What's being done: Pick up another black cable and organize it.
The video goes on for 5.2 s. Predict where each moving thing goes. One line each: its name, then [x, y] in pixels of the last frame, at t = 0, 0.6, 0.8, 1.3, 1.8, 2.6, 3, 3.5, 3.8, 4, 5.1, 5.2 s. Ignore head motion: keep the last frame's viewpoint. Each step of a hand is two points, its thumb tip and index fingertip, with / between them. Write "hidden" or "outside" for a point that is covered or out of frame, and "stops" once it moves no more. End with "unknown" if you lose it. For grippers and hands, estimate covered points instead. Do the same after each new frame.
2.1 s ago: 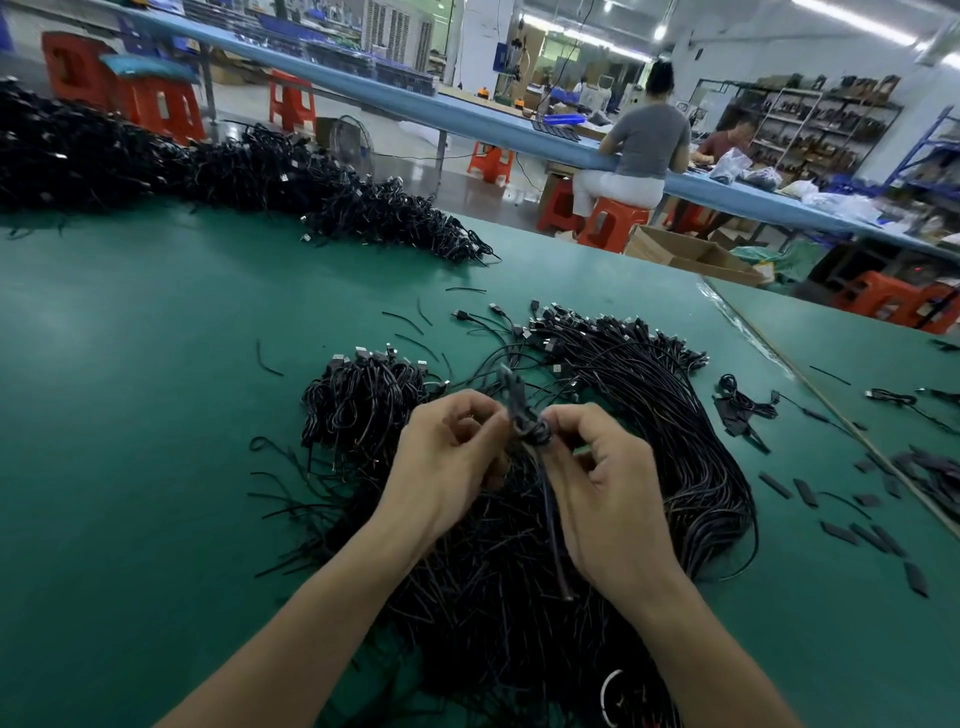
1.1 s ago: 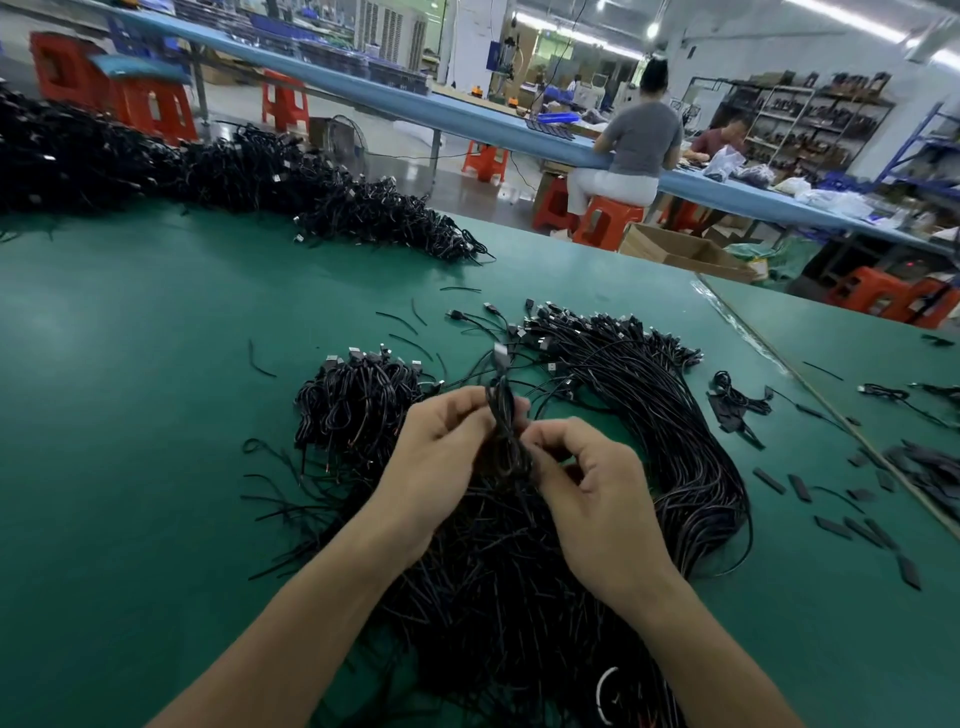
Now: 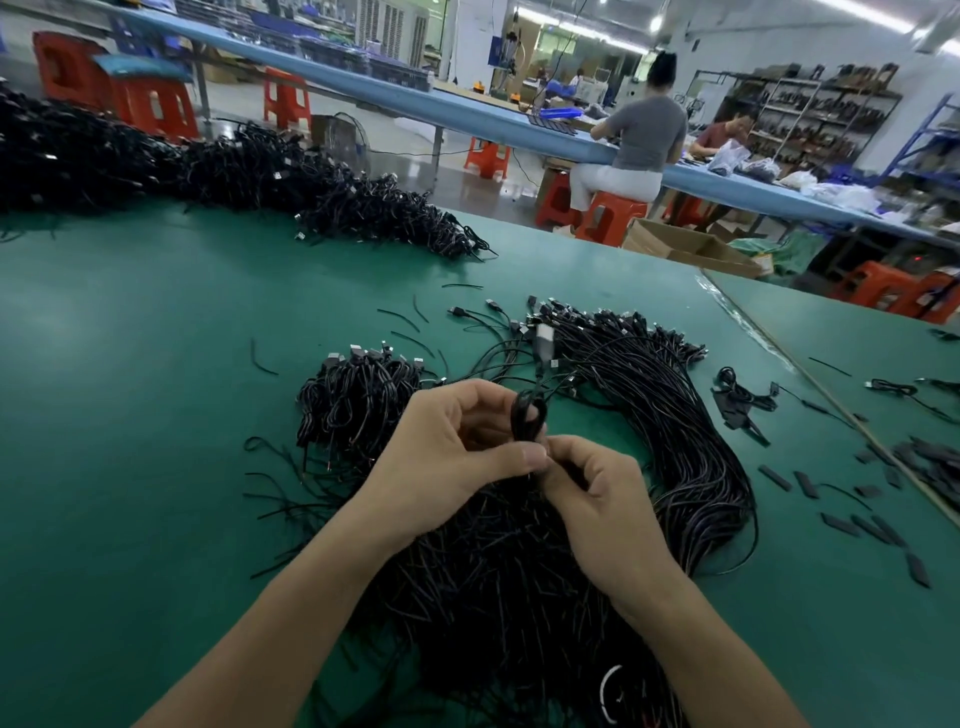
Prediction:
black USB cable: [530, 416] [358, 369] [365, 378] hidden hidden hidden hidden hidden hidden hidden hidden hidden
black USB cable: hidden hidden hidden [609, 411] [511, 431] [526, 403] [536, 441] [490, 434] [512, 466] [470, 474] [473, 440] [483, 454]
left hand: [542, 458]/[532, 419] [382, 370]/[360, 345] [385, 380]/[363, 352] [460, 391]/[465, 392] [503, 396]/[519, 398] [520, 391]/[503, 404] [549, 420]/[516, 507] [508, 408]/[543, 438] [543, 407]/[523, 518] [509, 376]/[512, 445] [479, 369]/[520, 370] [499, 395]/[533, 412]
right hand: [526, 453]/[509, 456] [565, 436]/[555, 430] [537, 435]/[519, 409] [607, 358]/[608, 345] [471, 376]/[459, 363] [540, 397]/[538, 446] [545, 401]/[538, 429] [496, 460]/[502, 483] [534, 410]/[538, 428] [524, 413]/[521, 466] [478, 486]/[481, 520] [488, 483]/[507, 520]

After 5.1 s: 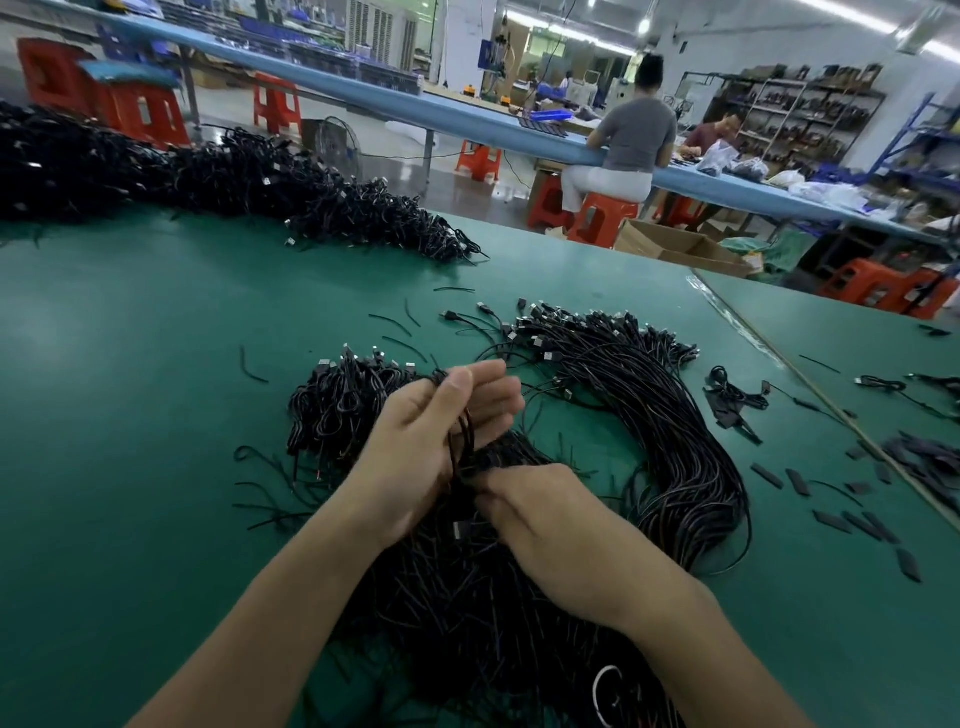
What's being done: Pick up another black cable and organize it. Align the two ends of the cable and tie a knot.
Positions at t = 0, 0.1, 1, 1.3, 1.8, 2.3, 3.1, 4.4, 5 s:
black USB cable: [463, 447] [474, 461] [495, 480] [489, 487] [446, 425] [458, 424] [471, 432] [468, 505] [488, 504]
left hand: [468, 376]/[510, 376] [489, 400]/[524, 417] [509, 428]/[494, 488] [503, 397]/[546, 493] [437, 365]/[457, 457] [462, 371]/[478, 443] [457, 369]/[528, 383] [512, 396]/[498, 489] [540, 569]/[524, 536]
right hand: [469, 493]/[473, 528] [480, 490]/[499, 528] [505, 458]/[521, 462] [488, 431]/[507, 432] [510, 508]/[550, 530] [559, 490]/[568, 510] [502, 432]/[498, 435] [478, 474]/[483, 479] [486, 493]/[479, 449]

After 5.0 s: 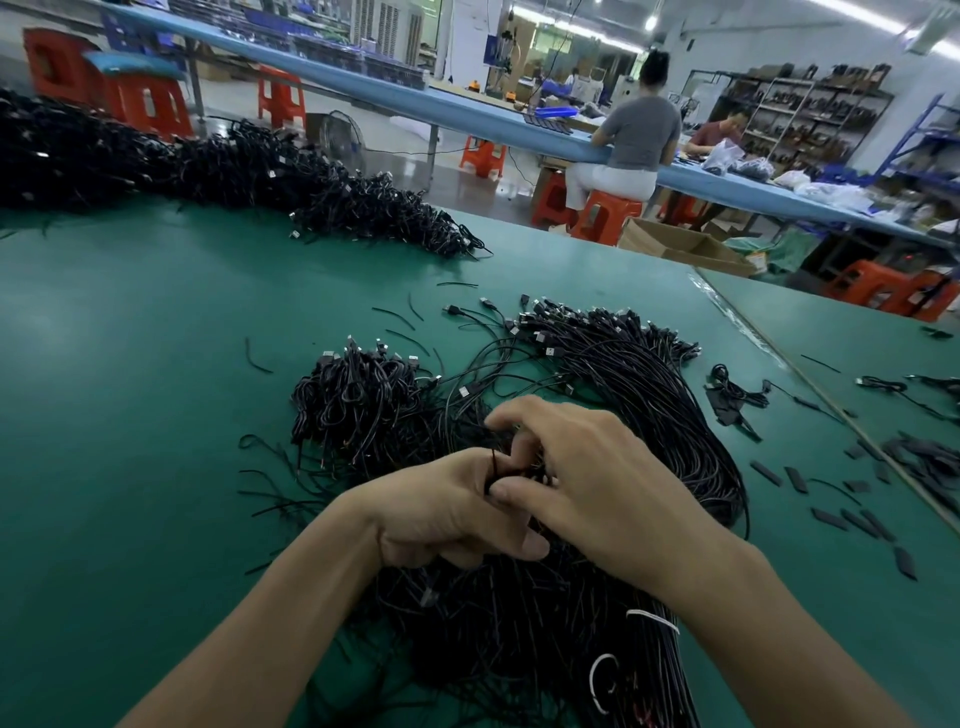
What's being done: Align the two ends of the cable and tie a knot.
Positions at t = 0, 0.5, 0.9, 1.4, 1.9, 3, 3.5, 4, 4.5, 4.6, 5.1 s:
black USB cable: [489, 492] [483, 519] [497, 451] [524, 391] [501, 421] [520, 429] [504, 418] [506, 425] [384, 367] [382, 367] hidden
left hand: [540, 556]/[524, 524] [543, 556]/[520, 532] [508, 433]/[525, 432] [525, 413]/[503, 406] [491, 364]/[529, 401] [531, 427]/[492, 398] [484, 398]/[503, 400] [520, 455]/[520, 393] [397, 365]/[388, 347] [402, 363]/[396, 364] [428, 383]/[408, 343]
right hand: [488, 481]/[481, 438] [486, 483]/[482, 489] [518, 424]/[521, 430] [525, 400]/[523, 403] [510, 433]/[499, 443] [541, 416]/[534, 428] [511, 423]/[505, 432] [497, 460]/[480, 470] [615, 496]/[623, 503] [620, 506]/[621, 502] [622, 459]/[629, 466]

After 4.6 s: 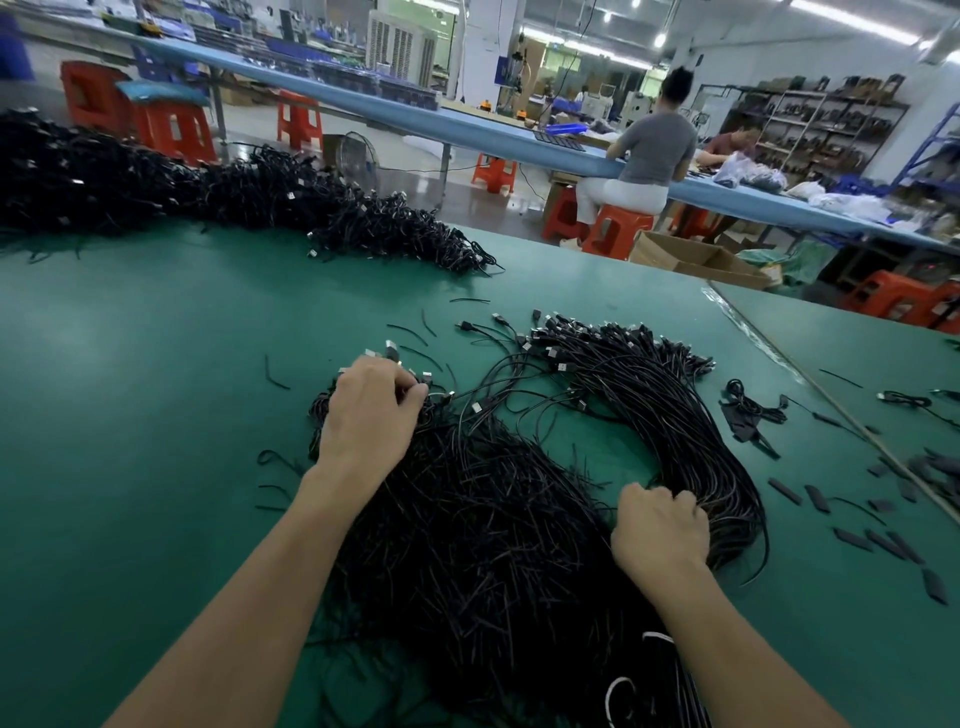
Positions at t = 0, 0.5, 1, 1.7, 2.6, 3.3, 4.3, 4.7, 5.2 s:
black USB cable: hidden [632, 509] [531, 463] [534, 432] [520, 442] [459, 453] [488, 470] [493, 459] [501, 491]
left hand: [417, 380]/[411, 381] [442, 400]/[423, 360] [545, 457]/[545, 398] [480, 341]/[450, 389] [511, 433]/[480, 443] [459, 375]/[494, 366] [499, 421]/[533, 455] [509, 411]/[481, 481] [516, 436]/[527, 507]
right hand: [635, 524]/[636, 521] [636, 476]/[643, 483] [513, 411]/[519, 467] [629, 483]/[636, 504] [538, 448]/[528, 471] [487, 498]/[483, 532] [493, 480]/[512, 519] [524, 433]/[514, 465] [496, 484]/[506, 503]

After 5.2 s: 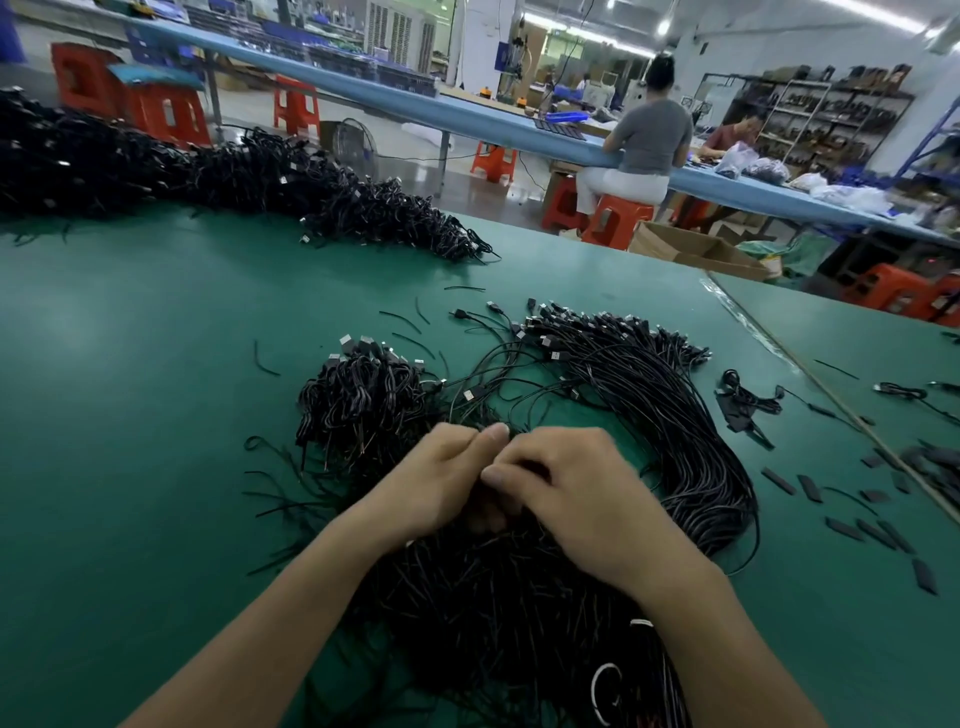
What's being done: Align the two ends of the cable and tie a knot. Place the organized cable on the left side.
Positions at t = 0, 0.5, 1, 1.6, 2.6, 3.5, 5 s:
black USB cable: [487, 477] [492, 469] [482, 471] [437, 398] [443, 400] [466, 404] [492, 491]
left hand: [504, 422]/[515, 493] [513, 416]/[481, 495] [496, 394]/[524, 484] [432, 349]/[446, 424] [431, 373]/[430, 414] [441, 348]/[506, 402] [543, 550]/[529, 518]
right hand: [482, 469]/[492, 489] [506, 447]/[523, 460] [484, 425]/[494, 430] [491, 511]/[496, 519] [536, 474]/[531, 478] [489, 422]/[488, 420] [485, 460]/[484, 443]

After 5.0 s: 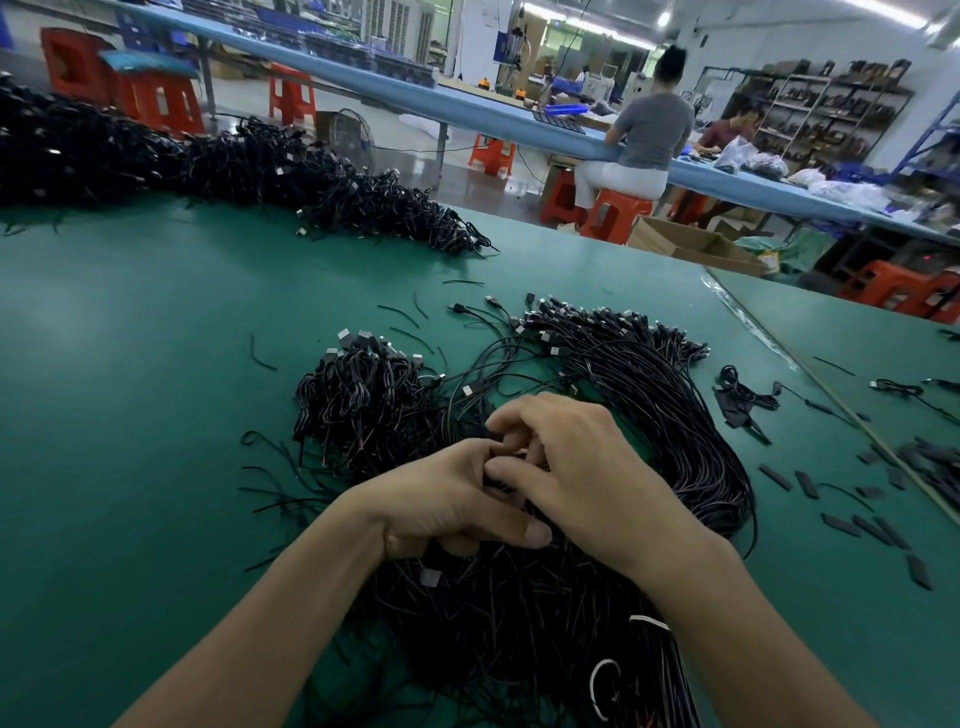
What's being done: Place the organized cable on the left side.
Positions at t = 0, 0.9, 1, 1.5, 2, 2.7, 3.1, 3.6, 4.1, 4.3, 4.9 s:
black USB cable: [492, 488] [524, 382] [523, 382] [521, 439] [511, 408] [529, 410] [517, 392] [382, 346] hidden hidden hidden
left hand: [543, 547]/[530, 515] [527, 407]/[512, 390] [515, 399]/[491, 393] [524, 385]/[529, 441] [477, 382]/[531, 383] [534, 428]/[511, 425] [522, 413]/[504, 383] [398, 360]/[389, 324] [425, 373]/[396, 348] [425, 363]/[419, 364] [467, 401]/[464, 385]
right hand: [486, 457]/[484, 439] [530, 390]/[527, 395] [522, 388]/[518, 390] [533, 399]/[522, 416] [520, 416]/[511, 423] [538, 409]/[530, 419] [507, 424]/[497, 424] [596, 479]/[587, 475] [594, 457]/[583, 462] [574, 436]/[555, 436] [553, 405]/[551, 434]

